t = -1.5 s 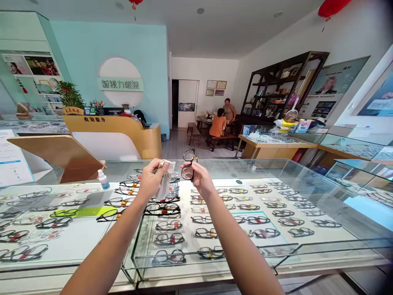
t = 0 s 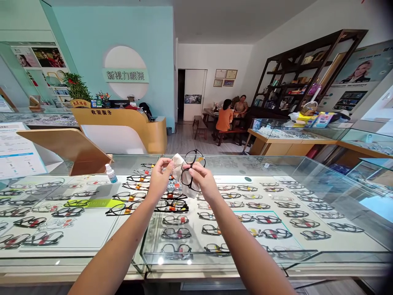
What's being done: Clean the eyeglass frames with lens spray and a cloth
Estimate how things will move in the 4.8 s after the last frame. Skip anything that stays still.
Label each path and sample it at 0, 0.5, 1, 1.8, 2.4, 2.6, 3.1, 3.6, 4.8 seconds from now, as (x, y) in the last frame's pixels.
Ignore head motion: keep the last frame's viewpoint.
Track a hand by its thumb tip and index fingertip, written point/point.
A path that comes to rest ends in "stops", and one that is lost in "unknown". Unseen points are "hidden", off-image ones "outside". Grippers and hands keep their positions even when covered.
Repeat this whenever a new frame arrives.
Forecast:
black round eyeglasses with orange tag: (190, 168) (187, 169) (188, 169) (198, 162) (192, 166) (191, 167) (192, 165) (191, 166) (189, 169)
off-white cleaning cloth: (179, 170) (176, 169) (176, 169) (179, 176) (181, 186) (185, 191) (187, 193) (186, 185) (182, 188)
left hand: (175, 161)/(172, 163) (174, 164)/(172, 164) (176, 163)/(172, 168) (174, 166)/(168, 172) (180, 174)/(173, 179) (182, 174)/(178, 180) (193, 177)/(179, 177) (196, 179)/(190, 180) (189, 172)/(189, 174)
right hand: (188, 169)/(183, 169) (183, 173)/(178, 172) (185, 172)/(180, 170) (199, 163)/(191, 163) (193, 168)/(185, 169) (190, 169)/(183, 171) (191, 168)/(183, 169) (191, 168)/(182, 169) (190, 169)/(179, 171)

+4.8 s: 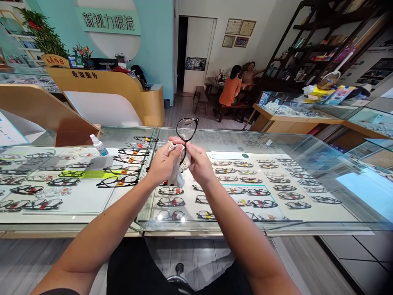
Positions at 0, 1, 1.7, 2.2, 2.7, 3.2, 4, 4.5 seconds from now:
black round eyeglasses with orange tag: (185, 142) (188, 140) (188, 139) (183, 142) (187, 142) (181, 154) (182, 152) (177, 155)
off-white cleaning cloth: (176, 164) (183, 166) (184, 167) (176, 173) (178, 163) (173, 158) (173, 158) (175, 161)
left hand: (185, 145)/(186, 149) (188, 155)/(194, 149) (188, 152)/(191, 150) (184, 146)/(185, 149) (170, 134)/(177, 147) (175, 145)/(174, 148) (176, 143)/(177, 143) (175, 138)/(170, 148)
right hand: (186, 142)/(173, 144) (191, 138)/(180, 140) (191, 139)/(180, 141) (184, 142)/(171, 146) (190, 140)/(179, 148) (183, 150)/(176, 160) (182, 147)/(177, 159) (177, 152)/(173, 165)

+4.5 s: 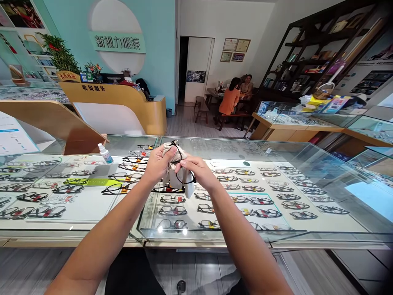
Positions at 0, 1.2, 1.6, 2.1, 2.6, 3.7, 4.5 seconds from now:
black round eyeglasses with orange tag: (180, 163) (186, 160) (180, 162) (190, 151) (189, 159) (179, 137) (184, 88)
off-white cleaning cloth: (177, 168) (178, 167) (176, 169) (169, 167) (164, 155) (150, 153) (132, 117)
left hand: (178, 147)/(173, 156) (183, 158)/(180, 154) (178, 148)/(173, 156) (163, 138)/(161, 148) (180, 165)/(173, 136) (174, 144)/(155, 123) (170, 105)/(148, 78)
right hand: (180, 160)/(176, 173) (185, 157)/(183, 170) (179, 162)/(175, 174) (193, 148)/(184, 158) (191, 155)/(189, 171) (194, 151)/(203, 129) (201, 110)/(218, 83)

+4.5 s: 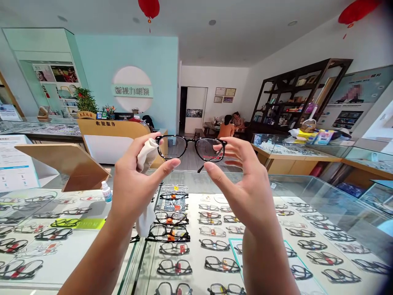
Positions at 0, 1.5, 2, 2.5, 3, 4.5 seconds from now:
left hand: (179, 159)/(162, 136) (182, 159)/(162, 138) (182, 160)/(161, 145) (181, 160)/(160, 145) (179, 159)/(158, 147) (181, 160)/(164, 146)
right hand: (206, 164)/(218, 141) (208, 162)/(219, 147) (205, 164)/(213, 144) (202, 165)/(210, 146) (202, 165)/(209, 148) (206, 165)/(218, 141)

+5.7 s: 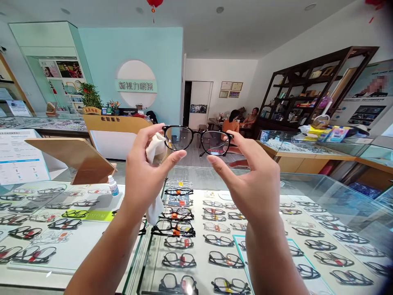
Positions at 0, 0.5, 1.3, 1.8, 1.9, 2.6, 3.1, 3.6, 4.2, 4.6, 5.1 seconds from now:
black round eyeglasses with orange tag: (196, 138) (193, 136) (195, 138) (201, 143) (202, 143) (203, 143) (204, 143) (195, 141) (203, 161) (203, 159) (196, 148)
off-white cleaning cloth: (155, 157) (158, 157) (157, 155) (159, 156) (160, 157) (163, 155) (163, 156) (169, 178) (167, 182) (170, 182) (172, 189)
left hand: (185, 151)/(165, 128) (186, 147)/(163, 124) (190, 149)/(159, 124) (195, 157)/(161, 128) (197, 160)/(160, 130) (197, 159)/(167, 130) (198, 159)/(167, 131) (188, 150)/(162, 129) (196, 167)/(185, 132) (198, 159)/(182, 132) (205, 160)/(193, 165)
right hand: (210, 156)/(222, 131) (208, 153)/(221, 124) (227, 147)/(225, 125) (243, 139)/(231, 131) (242, 138)/(229, 131) (243, 137)/(231, 134) (245, 136)/(235, 135) (229, 139)/(221, 142) (208, 155)/(205, 162) (208, 154)/(204, 161) (196, 155)/(193, 157)

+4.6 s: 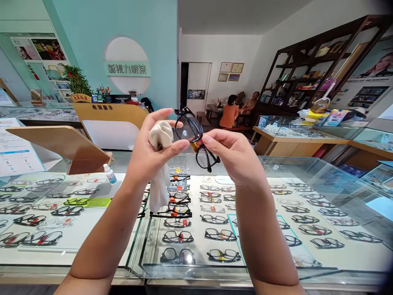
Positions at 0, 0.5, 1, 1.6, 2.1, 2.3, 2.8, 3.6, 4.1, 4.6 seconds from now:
black round eyeglasses with orange tag: (196, 141) (189, 131) (184, 130) (179, 147) (175, 158) (176, 161) (177, 164) stops
off-white cleaning cloth: (160, 166) (165, 171) (158, 180) (152, 189) (179, 152) (182, 155) (183, 157) (58, 252) (57, 263) (57, 263)
black eyeglasses with orange tag: (141, 213) (141, 213) (141, 213) (141, 213) (141, 213) (141, 213) (141, 213) (141, 213) (117, 229) (125, 225)
left hand: (191, 142)/(174, 114) (198, 142)/(187, 149) (186, 137)/(177, 140) (174, 149)/(166, 157) (174, 159)/(173, 157) (176, 162)/(175, 158) (178, 162)/(177, 158) (107, 201)/(88, 211) (126, 214)/(124, 213) (133, 204)/(126, 205)
right hand: (202, 135)/(198, 145) (189, 138)/(186, 141) (196, 141)/(197, 147) (208, 169)/(211, 175) (207, 172)/(210, 176) (208, 172)/(212, 177) (209, 169)/(208, 173) (212, 176)/(216, 177) (212, 178)/(214, 177) (207, 175)/(210, 175)

